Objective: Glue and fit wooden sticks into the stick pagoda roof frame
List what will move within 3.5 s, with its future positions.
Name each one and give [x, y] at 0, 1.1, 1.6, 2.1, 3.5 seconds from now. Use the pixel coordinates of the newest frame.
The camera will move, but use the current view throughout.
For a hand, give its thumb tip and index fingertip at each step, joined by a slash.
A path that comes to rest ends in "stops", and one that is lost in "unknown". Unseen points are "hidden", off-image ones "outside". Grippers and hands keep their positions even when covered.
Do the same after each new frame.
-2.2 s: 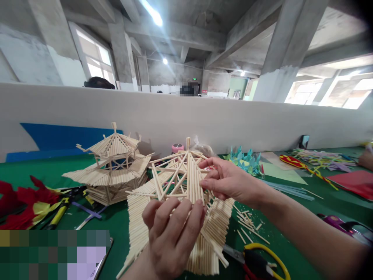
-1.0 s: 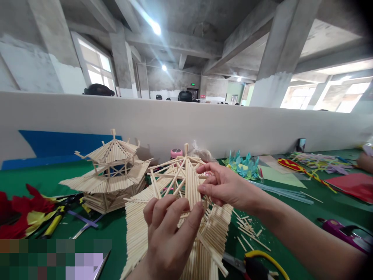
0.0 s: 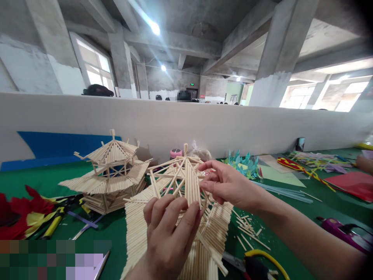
scissors with yellow and red handles: [253, 268] [253, 268] [253, 268] [259, 271] outside
short wooden stick: [199, 191] [205, 193] outside outside outside
right hand: [201, 183]/[197, 172] [209, 184]/[209, 187] outside [276, 275]/[266, 263] outside

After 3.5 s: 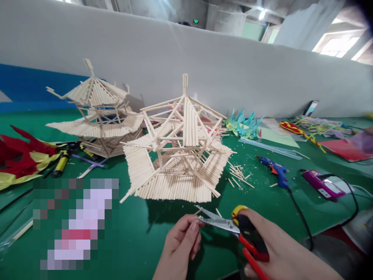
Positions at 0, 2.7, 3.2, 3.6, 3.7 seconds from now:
scissors with yellow and red handles: [244, 231] [227, 239] [233, 242] stops
short wooden stick: [198, 222] [186, 227] [191, 233] [194, 234] [195, 234]
left hand: [198, 221]/[203, 227] [196, 228]/[200, 233] [203, 233]/[206, 244] unknown
right hand: [253, 265]/[240, 233] [226, 262]/[221, 234] [230, 260]/[224, 234] [232, 261]/[225, 230] [232, 264]/[226, 232]

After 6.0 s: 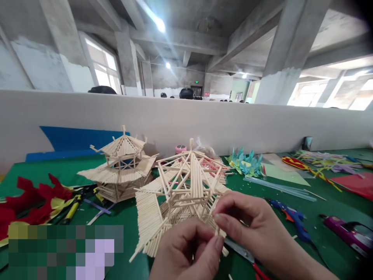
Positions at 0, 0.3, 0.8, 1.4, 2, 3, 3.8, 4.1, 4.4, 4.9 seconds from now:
short wooden stick: [217, 229] [212, 197] [213, 195] [207, 180] [203, 177] stops
left hand: [223, 236]/[217, 251] [208, 223]/[208, 205] [206, 224]/[210, 209] [195, 204]/[203, 195] [199, 199]/[207, 191] [200, 206]/[208, 194] [201, 198]/[206, 190] [200, 200]/[206, 192] stops
right hand: [215, 224]/[215, 224] [212, 182]/[216, 189] [212, 181]/[217, 189] [207, 167]/[209, 176] [202, 170]/[207, 178] [205, 174]/[208, 184] stops

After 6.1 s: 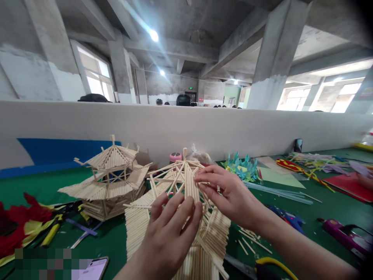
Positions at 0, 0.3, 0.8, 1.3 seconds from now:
left hand: [195, 221]/[202, 209] [194, 219]/[202, 209] [197, 212]/[201, 206] [197, 213]/[200, 205]

